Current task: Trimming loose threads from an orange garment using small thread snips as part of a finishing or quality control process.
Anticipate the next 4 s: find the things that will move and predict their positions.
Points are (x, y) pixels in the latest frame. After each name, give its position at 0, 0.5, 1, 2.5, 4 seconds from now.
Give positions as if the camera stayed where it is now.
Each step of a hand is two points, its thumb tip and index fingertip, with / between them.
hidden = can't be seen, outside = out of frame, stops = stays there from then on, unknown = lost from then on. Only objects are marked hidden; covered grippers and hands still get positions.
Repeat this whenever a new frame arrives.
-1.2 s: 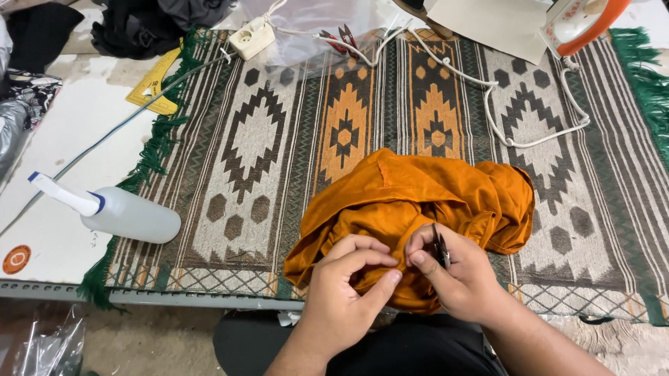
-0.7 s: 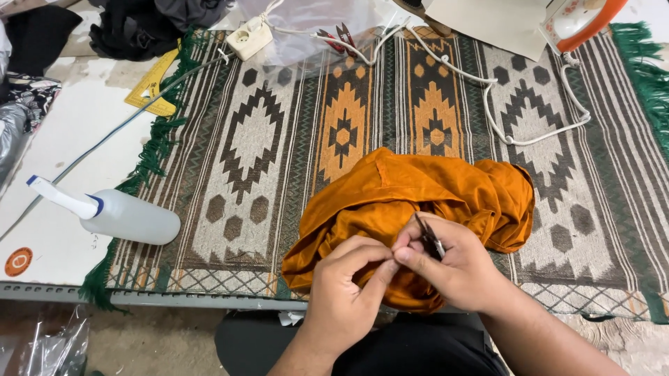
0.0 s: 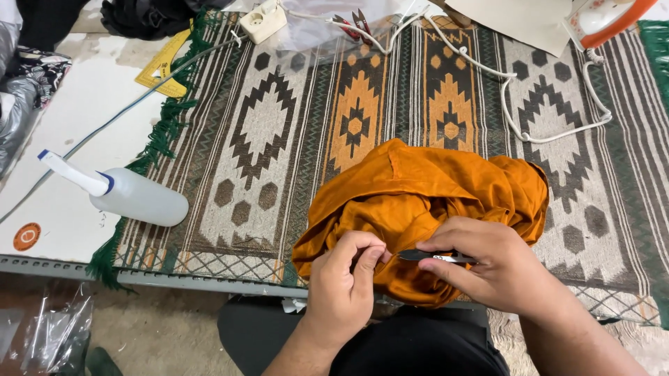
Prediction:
black metal thread snips: (431, 257) (425, 266) (425, 269) (396, 256) (397, 256)
orange garment: (420, 207) (417, 211) (415, 212) (408, 214) (407, 213)
left hand: (377, 246)/(383, 250) (381, 253)/(386, 253) (382, 256)/(389, 253) (357, 245)/(362, 243) (347, 245)/(355, 245)
right hand: (423, 269)/(418, 249) (417, 281)/(411, 257) (416, 283)/(408, 265) (365, 277)/(373, 271) (390, 267)/(382, 247)

